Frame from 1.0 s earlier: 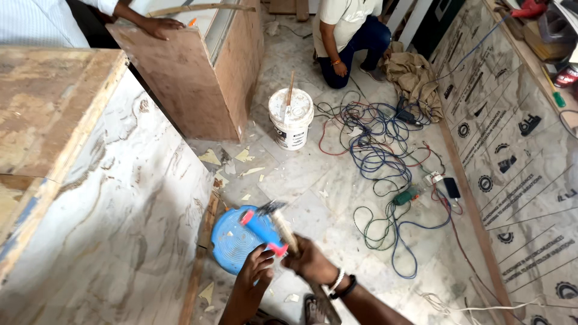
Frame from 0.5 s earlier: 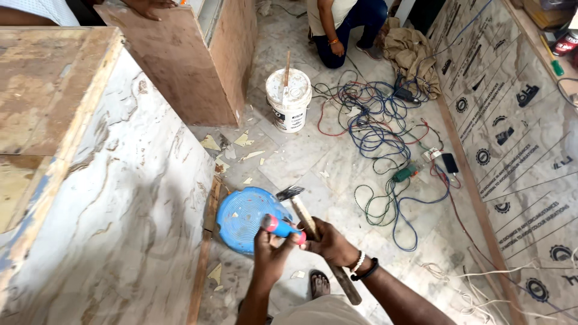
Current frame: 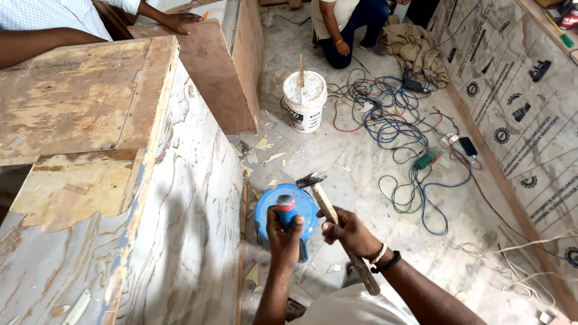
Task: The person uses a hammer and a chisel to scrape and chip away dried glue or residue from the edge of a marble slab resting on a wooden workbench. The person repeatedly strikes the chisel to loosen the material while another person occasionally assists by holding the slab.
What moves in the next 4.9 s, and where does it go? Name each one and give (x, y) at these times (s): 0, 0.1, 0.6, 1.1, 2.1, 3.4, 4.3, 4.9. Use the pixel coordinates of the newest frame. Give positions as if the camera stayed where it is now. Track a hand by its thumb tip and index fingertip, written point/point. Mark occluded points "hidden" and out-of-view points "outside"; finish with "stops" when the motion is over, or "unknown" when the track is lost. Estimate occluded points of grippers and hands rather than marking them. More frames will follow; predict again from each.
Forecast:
wooden-handled hammer: (333, 219) (335, 213) (349, 178) (357, 168) (384, 139) (381, 141) (382, 144) (380, 147)
chisel with blue and red handle: (288, 222) (276, 219) (312, 207) (342, 190) (369, 145) (364, 146) (368, 145) (363, 148)
left hand: (299, 218)/(292, 213) (289, 216)/(286, 214) (327, 209)/(323, 204) (356, 197)/(344, 189) (353, 172)/(351, 169) (329, 187)/(329, 189) (322, 176)/(322, 176) (324, 178)/(326, 182)
right hand: (322, 225)/(318, 217) (324, 218)/(320, 213) (343, 192)/(329, 179) (356, 191)/(341, 172) (373, 139)/(367, 139) (372, 135)/(367, 135) (375, 133)/(371, 134) (371, 138)/(368, 138)

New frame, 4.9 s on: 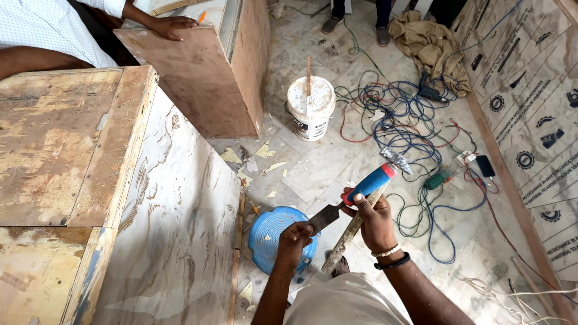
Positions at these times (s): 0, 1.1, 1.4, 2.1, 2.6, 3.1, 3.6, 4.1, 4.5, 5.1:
wooden-handled hammer: (368, 204) (365, 185) (334, 165) (214, 158) (177, 180) (155, 189) (160, 202) (160, 241) (168, 291) (76, 297)
chisel with blue and red handle: (350, 198) (350, 177) (319, 162) (128, 182) outside outside outside outside outside outside
left hand: (309, 226)/(311, 226) (279, 222)/(289, 225) (306, 178)/(298, 162) (119, 172)/(122, 155) (36, 233)/(0, 207) outside outside outside outside outside
right hand: (359, 195)/(355, 191) (356, 173)/(349, 170) (322, 158)/(320, 153) (204, 164)/(198, 153) (153, 174)/(153, 167) (137, 192)/(137, 181) (151, 212)/(150, 202) (157, 251)/(149, 225) (158, 273)/(158, 269) (68, 310)/(78, 283)

